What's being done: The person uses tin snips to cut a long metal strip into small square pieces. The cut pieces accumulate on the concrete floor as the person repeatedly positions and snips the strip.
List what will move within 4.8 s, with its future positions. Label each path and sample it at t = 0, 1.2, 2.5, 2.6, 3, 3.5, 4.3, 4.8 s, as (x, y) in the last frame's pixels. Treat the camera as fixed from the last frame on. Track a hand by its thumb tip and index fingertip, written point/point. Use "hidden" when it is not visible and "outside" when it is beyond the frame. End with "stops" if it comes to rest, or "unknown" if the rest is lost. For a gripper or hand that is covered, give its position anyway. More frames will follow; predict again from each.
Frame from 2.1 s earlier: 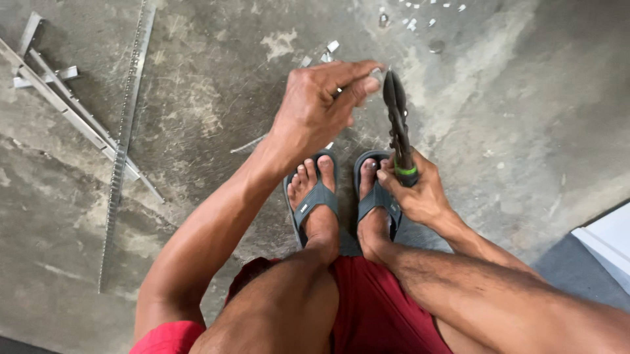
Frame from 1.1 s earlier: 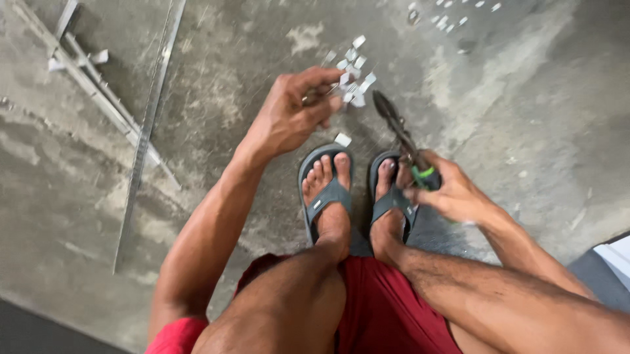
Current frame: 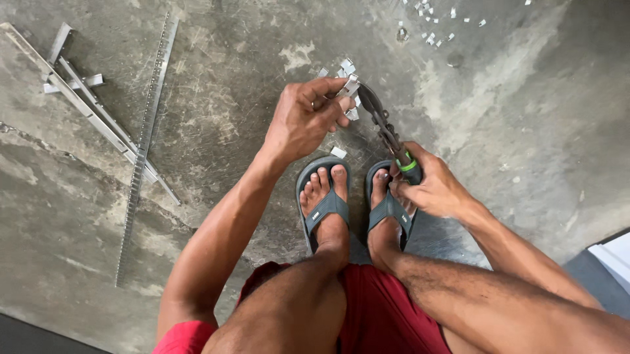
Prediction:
tin snips with green and black handles: (389, 135) (384, 151) (386, 147) (384, 150) (382, 159) (418, 142) (385, 155) (405, 145)
short thin metal strip: (343, 91) (337, 109) (341, 108) (338, 111) (341, 120) (368, 91) (336, 120) (361, 90)
left hand: (347, 102)/(351, 84) (344, 118)/(351, 102) (348, 116)/(353, 101) (345, 119)/(349, 101) (344, 130)/(349, 113) (377, 107)/(380, 80) (344, 128)/(351, 114) (366, 102)/(375, 75)
right hand: (391, 194)/(387, 167) (382, 191)/(388, 183) (379, 201)/(385, 167) (380, 194)/(384, 177) (376, 205)/(378, 179) (400, 188)/(405, 166) (380, 204)/(379, 174) (391, 190)/(397, 172)

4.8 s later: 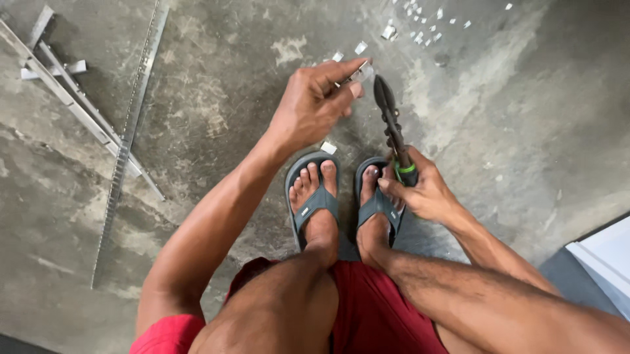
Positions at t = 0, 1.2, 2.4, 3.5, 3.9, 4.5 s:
tin snips with green and black handles: (396, 135) (382, 160) (431, 121) (418, 112) (393, 126) (379, 140)
short thin metal strip: (354, 74) (316, 102) (329, 102) (374, 50) (355, 67) (330, 94)
left hand: (360, 86)/(369, 59) (317, 114)/(330, 94) (340, 112)/(347, 99) (379, 66)/(391, 46) (361, 82)/(369, 68) (343, 105)/(346, 91)
right hand: (381, 180)/(388, 163) (384, 209)/(376, 187) (404, 164)/(414, 143) (400, 159)/(405, 142) (386, 174)/(386, 148) (375, 186)/(380, 149)

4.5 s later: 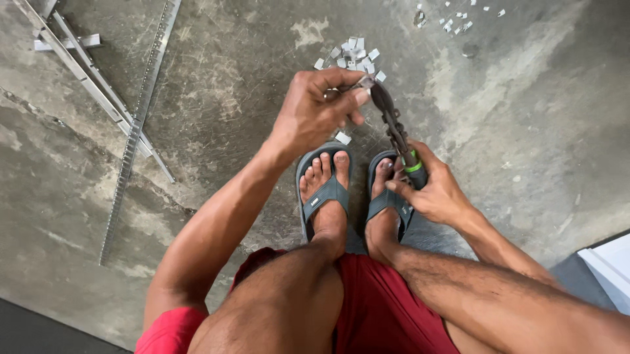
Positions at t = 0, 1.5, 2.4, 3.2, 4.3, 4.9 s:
tin snips with green and black handles: (398, 135) (422, 121) (433, 115) (429, 112) (435, 126) (450, 104)
short thin metal strip: (354, 84) (339, 84) (409, 40) (403, 36) (406, 64) (411, 42)
left hand: (367, 96)/(371, 81) (345, 94)/(355, 69) (413, 51)/(427, 30) (408, 50)/(418, 35) (414, 73)/(420, 65) (415, 57)/(432, 30)
right hand: (391, 181)/(399, 144) (423, 173)/(427, 152) (409, 167)/(417, 143) (408, 166)/(414, 140) (418, 173)/(431, 138) (419, 151)/(432, 146)

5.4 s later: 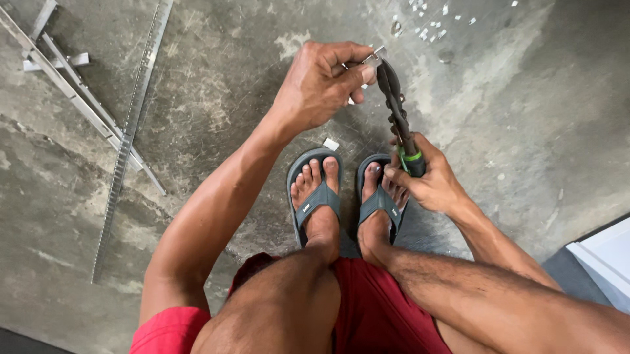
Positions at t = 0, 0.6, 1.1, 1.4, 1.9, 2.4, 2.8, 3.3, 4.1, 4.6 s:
tin snips with green and black handles: (401, 121) (382, 131) (420, 110) (393, 127) (400, 112) (393, 84) (379, 116) (374, 127) (396, 132) (402, 131)
short thin metal strip: (364, 60) (337, 81) (314, 34) (308, 34) (299, 35) (290, 36) (316, 64) (326, 72) (355, 84) (363, 68)
left hand: (373, 71)/(379, 72) (350, 90)/(351, 77) (328, 31)/(329, 26) (365, 29)/outside (342, 51)/(341, 29) (293, 45)/(303, 12) (318, 72)/(325, 55) (330, 84)/(333, 70) (362, 93)/(368, 77) (371, 83)/(376, 66)
right hand: (387, 170)/(391, 145) (374, 181)/(379, 148) (409, 157)/(419, 138) (399, 167)/(406, 145) (406, 157)/(414, 130) (401, 137)/(403, 115) (383, 172)/(381, 140) (367, 190)/(373, 154) (393, 169)/(401, 148) (391, 179)/(396, 156)

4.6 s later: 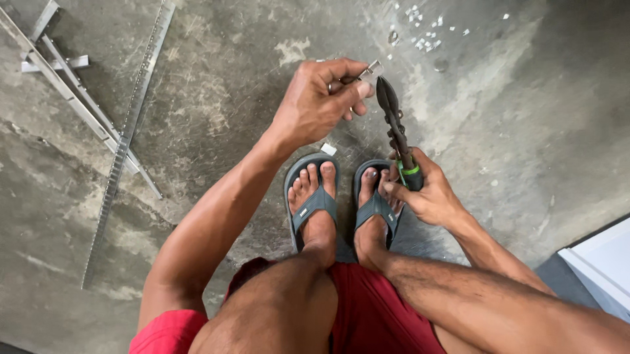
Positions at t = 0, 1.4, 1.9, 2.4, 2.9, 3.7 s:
tin snips with green and black handles: (398, 136) (393, 141) (372, 148) (408, 135) (390, 139) (384, 142)
short thin metal strip: (361, 74) (358, 84) (329, 99) (379, 79) (357, 82) (344, 93)
left hand: (368, 88)/(373, 72) (365, 93)/(371, 85) (335, 108)/(342, 102) (386, 86)/(398, 72) (360, 92)/(368, 84) (352, 102)/(354, 94)
right hand: (387, 183)/(392, 160) (382, 187)/(387, 166) (368, 190)/(376, 186) (389, 177)/(399, 169) (379, 187)/(384, 165) (373, 190)/(382, 151)

